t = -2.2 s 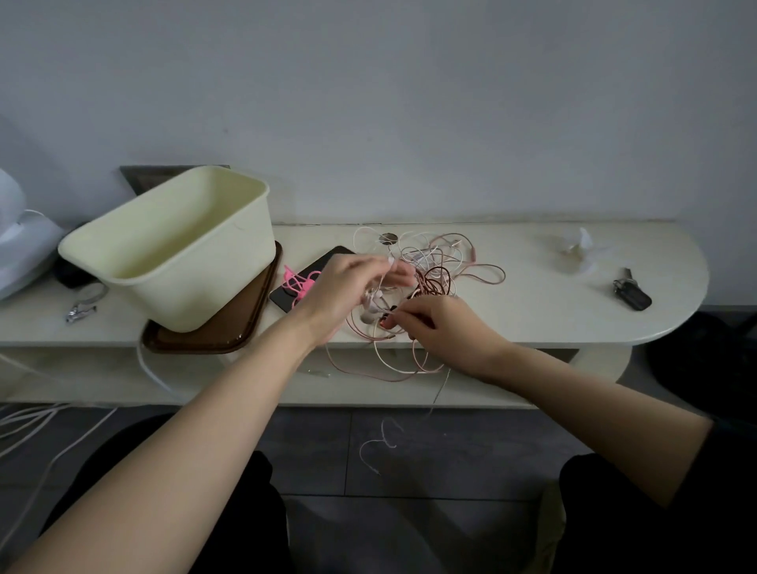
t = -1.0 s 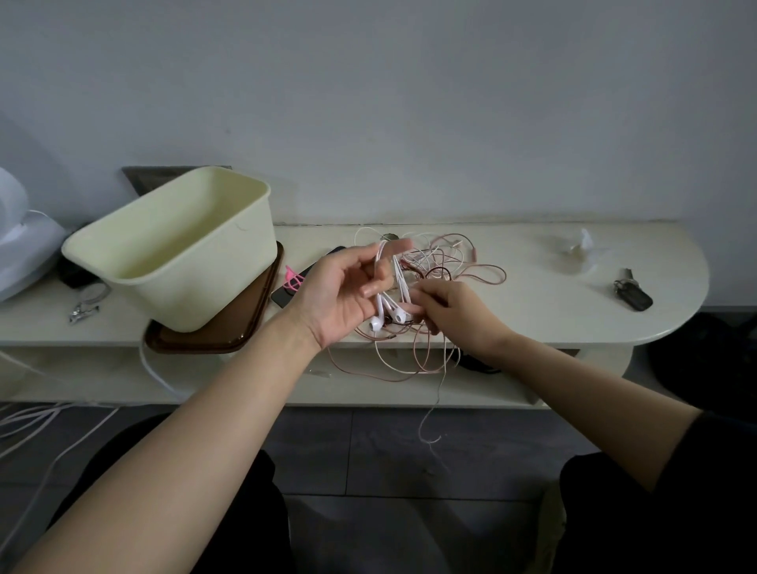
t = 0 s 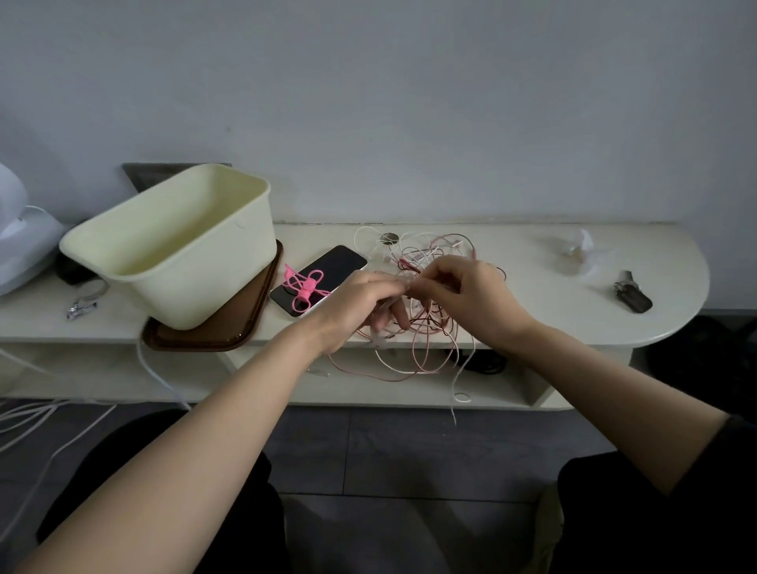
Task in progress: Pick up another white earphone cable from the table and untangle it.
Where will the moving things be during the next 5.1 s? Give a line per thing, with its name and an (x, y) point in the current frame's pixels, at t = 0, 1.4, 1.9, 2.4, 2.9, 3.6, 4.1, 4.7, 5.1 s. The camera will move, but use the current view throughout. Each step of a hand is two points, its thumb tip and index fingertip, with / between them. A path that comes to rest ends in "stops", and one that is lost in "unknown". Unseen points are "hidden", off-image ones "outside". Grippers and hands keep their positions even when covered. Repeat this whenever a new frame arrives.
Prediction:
white earphone cable: (393, 305) (398, 304) (393, 300) (377, 281) (397, 297) (398, 292) (398, 293) (399, 287) (405, 277)
left hand: (408, 281)/(414, 309) (400, 293)/(402, 323) (395, 260)/(409, 286) (378, 234)/(407, 240) (403, 293)/(406, 325) (396, 255)/(428, 262) (396, 256)/(425, 265) (388, 250)/(417, 267) (418, 269)/(425, 263)
right hand: (405, 278)/(418, 295) (397, 307)/(402, 325) (413, 277)/(417, 295) (398, 316)/(382, 327) (408, 292)/(413, 309) (412, 302)/(408, 317) (401, 303)/(390, 318) (409, 299)/(398, 306) (416, 285)/(412, 296)

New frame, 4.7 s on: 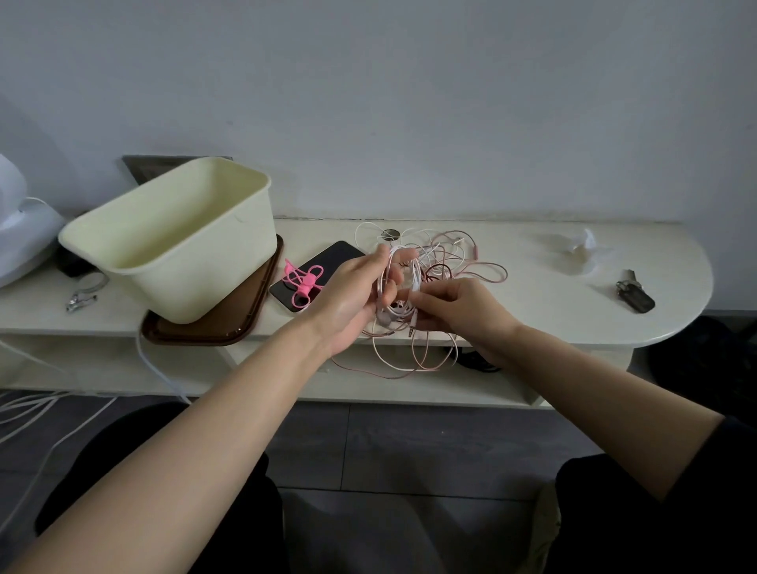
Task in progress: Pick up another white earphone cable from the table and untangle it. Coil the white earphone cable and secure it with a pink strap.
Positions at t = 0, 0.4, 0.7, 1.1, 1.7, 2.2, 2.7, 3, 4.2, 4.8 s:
white earphone cable: (399, 284) (404, 274) (408, 273) (412, 276) (412, 293) (405, 303) (387, 312) (339, 304) (303, 267) (308, 268)
pink strap: (291, 272) (291, 272) (291, 272) (291, 272) (291, 272) (291, 272) (291, 272) (291, 272) (306, 295) (311, 294)
bunch of pink straps: (305, 284) (305, 284) (305, 284) (305, 284) (305, 284) (305, 284) (305, 284) (305, 284) (309, 303) (311, 303)
left hand: (388, 246)/(417, 264) (417, 266)/(425, 260) (419, 285)/(422, 265) (426, 305)/(427, 269) (404, 308)/(424, 291) (397, 315)/(410, 302) (393, 321)/(392, 344) (336, 311)/(336, 335) (289, 270)/(293, 276) (297, 271)/(303, 280)
right hand: (408, 296)/(397, 303) (416, 282)/(412, 293) (418, 283)/(409, 290) (416, 292)/(405, 299) (411, 298)/(410, 303) (418, 294)/(419, 303) (399, 310)/(394, 317) (344, 302)/(343, 310) (313, 292)/(309, 296) (311, 285)/(314, 289)

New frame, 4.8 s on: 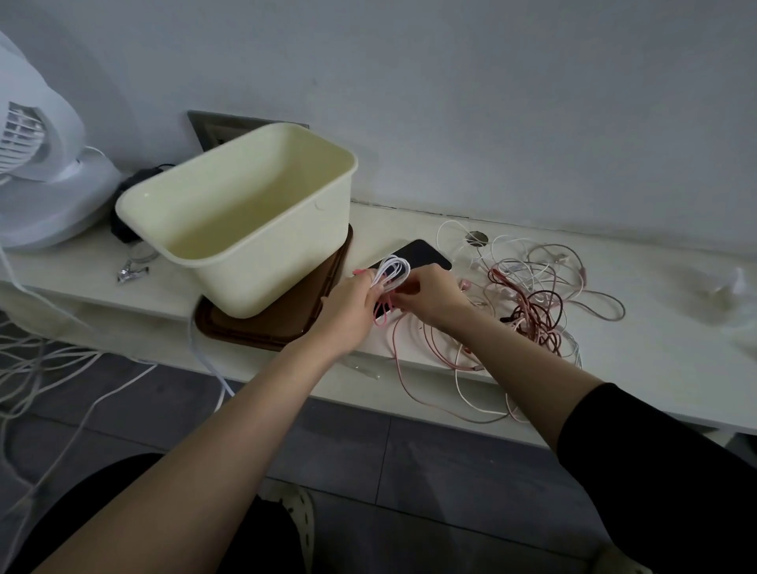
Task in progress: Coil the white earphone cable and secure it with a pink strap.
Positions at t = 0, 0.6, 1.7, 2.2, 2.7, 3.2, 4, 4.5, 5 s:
white earphone cable: (389, 275) (391, 278) (400, 282) (403, 288) (402, 274) (402, 280) (406, 280) (411, 280) (413, 277)
pink strap: (384, 302) (387, 301) (395, 304) (410, 304) (402, 302) (400, 303) (419, 264) (453, 261) (447, 298)
bunch of pink straps: (382, 312) (386, 313) (396, 313) (394, 315) (399, 309) (400, 312) (400, 307) (437, 275) (441, 303)
left hand: (377, 277)/(379, 287) (377, 281)/(379, 286) (384, 285)/(389, 289) (385, 292)/(393, 304) (394, 280)/(390, 288) (389, 282)/(386, 292) (394, 286)/(399, 306) (399, 283)/(399, 303) (402, 277)/(401, 295)
right hand: (387, 293)/(389, 297) (386, 299)/(388, 298) (388, 298)/(415, 301) (413, 286)/(420, 297) (406, 295)/(403, 300) (398, 296)/(402, 304) (428, 260)/(423, 263) (487, 247)/(463, 252) (435, 306)/(443, 303)

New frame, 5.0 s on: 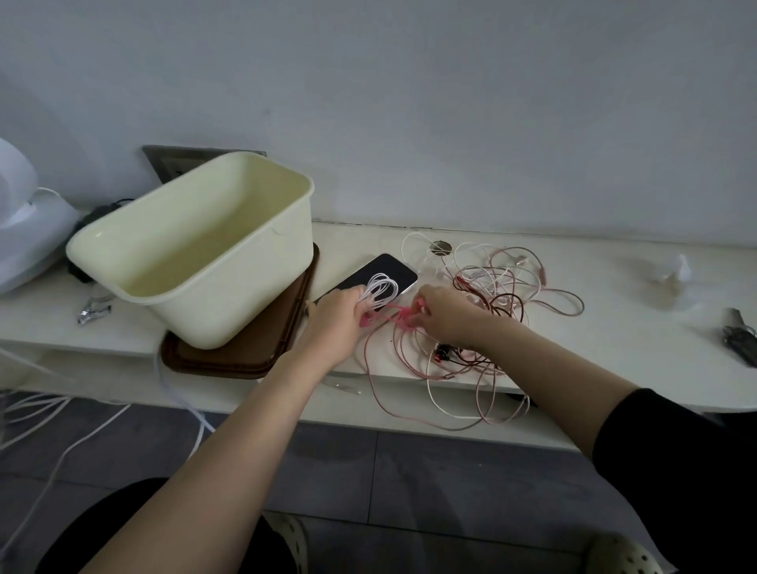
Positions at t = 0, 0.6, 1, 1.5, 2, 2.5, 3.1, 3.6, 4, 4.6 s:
white earphone cable: (378, 291) (363, 266) (358, 273) (363, 278) (361, 282) (343, 240) (337, 209) (403, 265) (438, 310) (469, 350)
pink strap: (414, 309) (379, 280) (369, 290) (376, 290) (394, 285) (403, 262) (394, 259) (437, 295) (480, 311) (467, 320)
bunch of pink straps: (400, 317) (366, 297) (357, 305) (351, 314) stops
left hand: (367, 293)/(369, 311) (356, 270)/(358, 289) (349, 276)/(345, 297) (354, 282)/(351, 299) (350, 285)/(347, 304) (338, 244)/(360, 261) (343, 211)/(363, 226) (400, 265)/(417, 290) (437, 304)/(445, 337) (475, 349)/(480, 371)
right hand: (403, 318)/(411, 314) (368, 282)/(378, 287) (357, 299)/(373, 309) (356, 302)/(368, 301) (379, 284)/(385, 301) (398, 253)/(402, 262) (386, 250)/(387, 260) (414, 291)/(423, 294) (474, 301)/(482, 295) (472, 317)/(473, 324)

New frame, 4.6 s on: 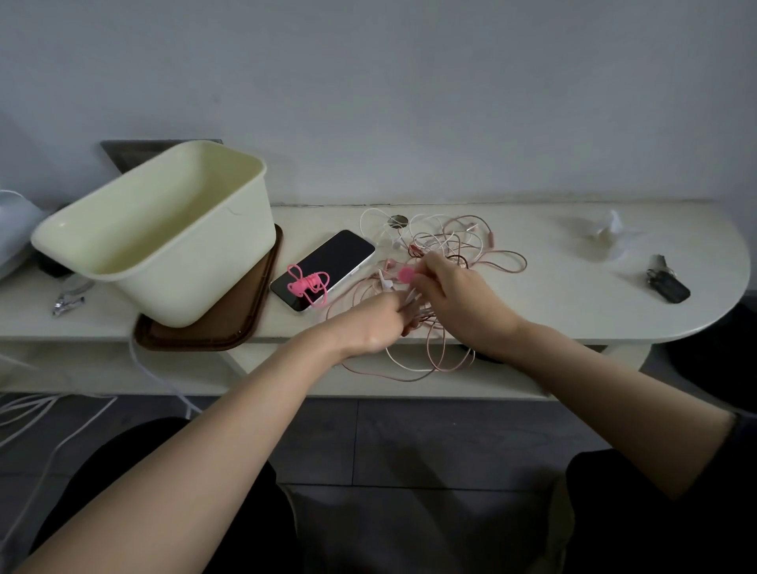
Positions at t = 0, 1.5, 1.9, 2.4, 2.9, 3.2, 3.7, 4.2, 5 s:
white earphone cable: (413, 303) (419, 302) (418, 304) (410, 301) (401, 299) (409, 286) (424, 346) (410, 295) (427, 332)
pink strap: (407, 275) hidden (429, 301) (419, 305) (409, 309) (409, 295) (428, 356) (413, 298) (425, 342)
left hand: (418, 302)/(424, 321) (384, 320)/(408, 293) (382, 317)/(406, 293) (403, 325)/(410, 319) (407, 284)/(407, 315) (405, 280)/(415, 301) (433, 345)/(428, 365) (409, 285)/(415, 307) (428, 345)/(422, 359)
right hand: (409, 271)/(414, 279) (417, 280)/(419, 285) (417, 300)/(401, 294) (428, 307)/(411, 307) (413, 292)/(413, 290) (422, 294)/(420, 300) (424, 316)/(425, 309) (416, 298)/(425, 280) (431, 335)/(422, 322)

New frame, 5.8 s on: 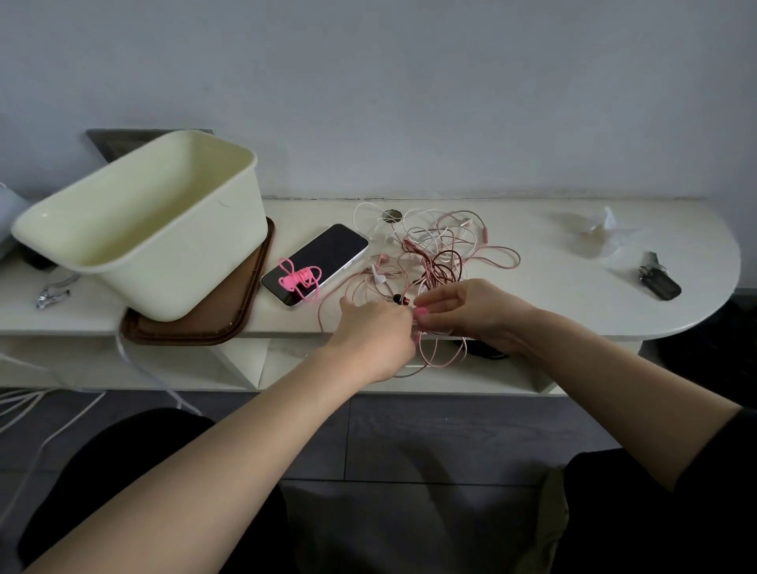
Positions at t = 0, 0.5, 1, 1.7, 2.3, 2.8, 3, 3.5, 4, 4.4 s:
white earphone cable: (416, 324) (397, 340) (406, 328) (411, 307) (406, 299) (414, 281) (417, 272) (416, 280) (411, 300) (406, 279)
pink strap: (420, 314) (422, 304) (431, 303) (429, 286) (425, 280) (425, 268) (427, 259) (426, 258) (421, 283) (424, 271)
left hand: (411, 322)/(407, 322) (427, 317)/(434, 324) (431, 304)/(437, 314) (426, 289)/(432, 288) (434, 267)/(430, 282) (422, 259)/(436, 271) (422, 256)/(436, 258) (429, 251)/(429, 277) (428, 285)/(426, 310) (425, 269)/(422, 289)
right hand: (420, 325)/(413, 305) (432, 298)/(415, 240) (433, 285)/(412, 267) (435, 270)/(445, 265) (441, 271)/(446, 272) (415, 274)/(415, 290) (425, 266)/(413, 278) (424, 270)/(431, 248) (427, 285)/(417, 281) (421, 270)/(424, 290)

